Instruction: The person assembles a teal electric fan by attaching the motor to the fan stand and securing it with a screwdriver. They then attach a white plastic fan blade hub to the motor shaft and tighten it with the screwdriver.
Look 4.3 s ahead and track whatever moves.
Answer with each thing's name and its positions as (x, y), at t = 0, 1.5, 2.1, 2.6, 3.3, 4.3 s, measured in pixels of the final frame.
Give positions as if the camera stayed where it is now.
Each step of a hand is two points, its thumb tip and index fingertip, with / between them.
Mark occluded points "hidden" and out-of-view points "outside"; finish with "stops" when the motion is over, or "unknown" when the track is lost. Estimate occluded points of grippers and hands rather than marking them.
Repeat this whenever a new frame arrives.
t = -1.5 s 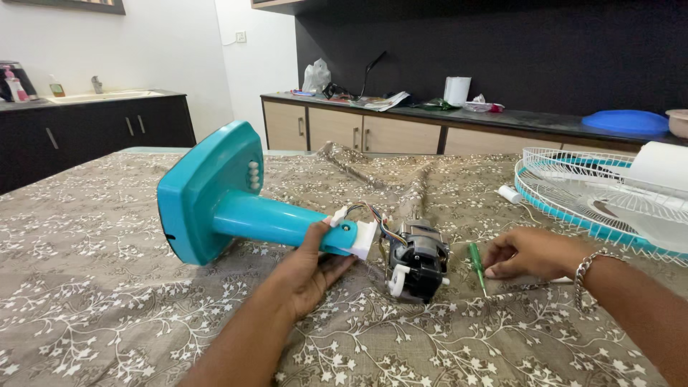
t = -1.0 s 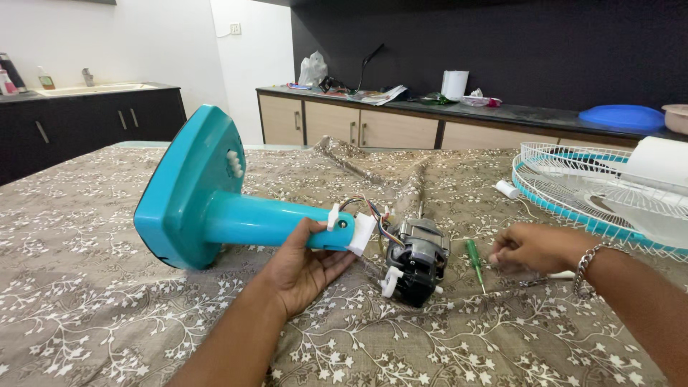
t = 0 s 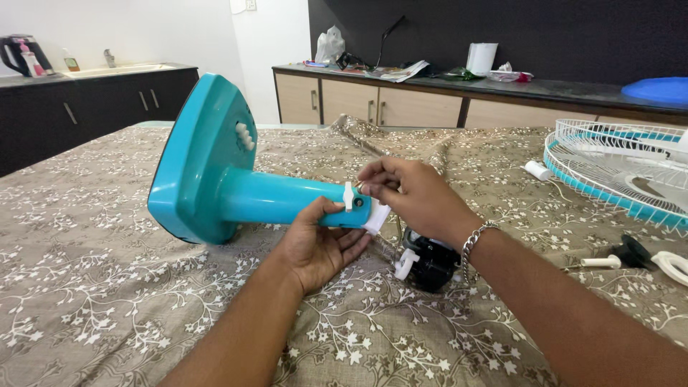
right hand: (366, 192)/(361, 186) (361, 200)/(362, 191) (359, 209)/(361, 191) (362, 206)/(364, 196) (361, 207)/(361, 195) (361, 207)/(365, 200)

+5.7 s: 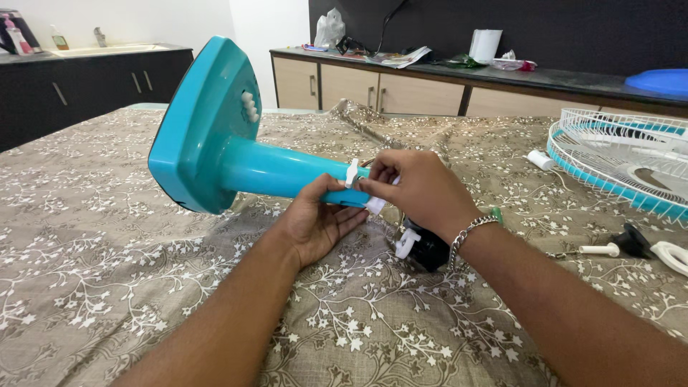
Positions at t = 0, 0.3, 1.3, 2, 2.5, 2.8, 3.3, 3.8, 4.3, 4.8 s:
right hand: (361, 187)/(372, 180) (362, 186)/(366, 176) (364, 188)/(374, 184) (359, 193)/(363, 174) (361, 192)/(372, 169) (359, 193)/(378, 167) (361, 192)/(374, 165) stops

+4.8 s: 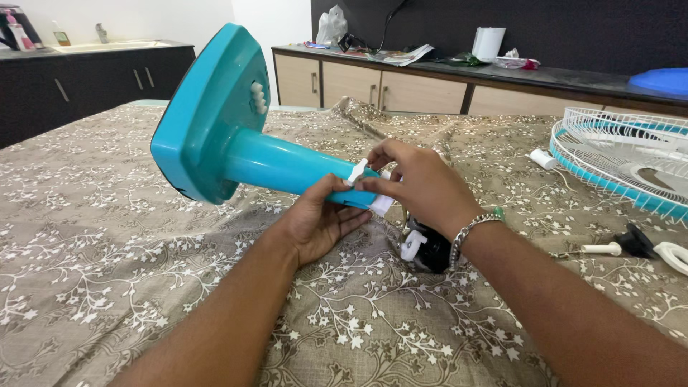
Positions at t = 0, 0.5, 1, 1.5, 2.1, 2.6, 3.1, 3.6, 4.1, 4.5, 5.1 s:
teal fan stand: (237, 153) (234, 150) (235, 143) (238, 143) (241, 143) (241, 144) (244, 144) (246, 144) (247, 144) (248, 140) (234, 137)
black and silver fan motor: (428, 247) (428, 247) (428, 247) (428, 247) (428, 247) (428, 247) (428, 247) (428, 247) (428, 247) (428, 247) (458, 206)
left hand: (346, 184)/(357, 187) (344, 183)/(362, 181) (341, 179)/(358, 184) (341, 177)/(361, 183) (341, 178)/(362, 185) (341, 178)/(359, 185) (342, 177)/(358, 186) (341, 178)/(359, 185) (343, 177)/(360, 186) (349, 181)/(356, 178) (360, 183)/(343, 165)
right hand: (363, 191)/(374, 163) (361, 185)/(361, 152) (365, 189)/(345, 166) (359, 181)/(350, 157) (356, 176)/(361, 164) (363, 188)/(348, 161) (359, 182)/(348, 158) (350, 182)/(359, 159) (359, 179)/(373, 162) (426, 193)/(422, 156) (446, 248)/(449, 190)

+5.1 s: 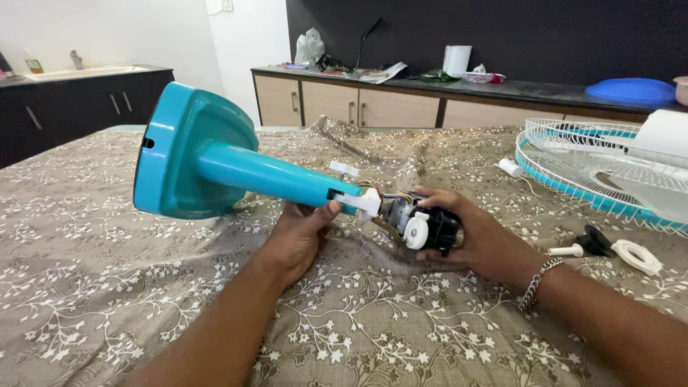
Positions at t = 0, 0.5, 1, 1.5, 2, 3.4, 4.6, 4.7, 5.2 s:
teal fan stand: (215, 163) (191, 124) (173, 177) (193, 182) (200, 186) (195, 202) stops
black and silver fan motor: (424, 224) (415, 202) (429, 205) (421, 218) (411, 221) (398, 233) stops
green screwdriver: (474, 246) (474, 246) (474, 246) (474, 246) (474, 246) (355, 150) (347, 156) (346, 158) (352, 162)
left hand: (340, 203)/(324, 186) (302, 138)/(308, 129) (318, 166)/(295, 169) (313, 181)/(302, 184) (309, 173)/(289, 185) (321, 187)/(280, 190) stops
right hand: (424, 262)/(423, 206) (437, 209)/(440, 166) (429, 152)/(410, 157) (409, 174)/(402, 173) (420, 182)/(402, 194) (364, 129)/(357, 131) (345, 162)/(340, 124) (344, 166)/(339, 129) (356, 160)/(352, 124)

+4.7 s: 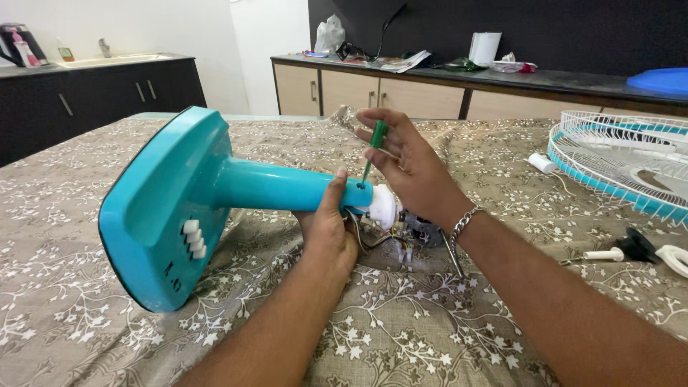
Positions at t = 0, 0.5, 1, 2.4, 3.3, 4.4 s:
green screwdriver: (374, 145) (378, 149) (383, 148) (380, 147) (391, 153) (374, 150)
right hand: (369, 154)/(365, 115) (382, 147)/(377, 110) (371, 150)/(370, 112) (389, 143)/(385, 106) (374, 158)/(375, 130) (363, 154)/(358, 124)

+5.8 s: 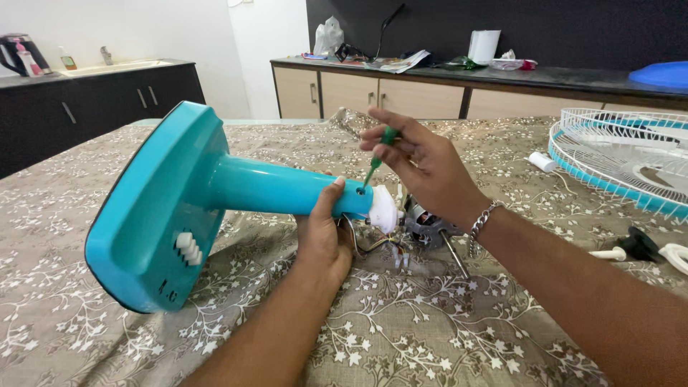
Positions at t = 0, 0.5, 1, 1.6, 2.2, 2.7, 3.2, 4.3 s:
left hand: (341, 186)/(324, 182) (338, 182)/(312, 177) (338, 183)/(314, 178) (339, 181)/(316, 175) (340, 181)/(311, 176) (340, 180)/(310, 174) (341, 180)/(316, 176) (342, 180)/(319, 179)
right hand: (380, 155)/(371, 111) (371, 162)/(365, 125) (375, 147)/(362, 94) (369, 165)/(354, 118) (369, 148)/(350, 102) (371, 157)/(361, 123) (370, 155)/(356, 111) (367, 161)/(368, 130)

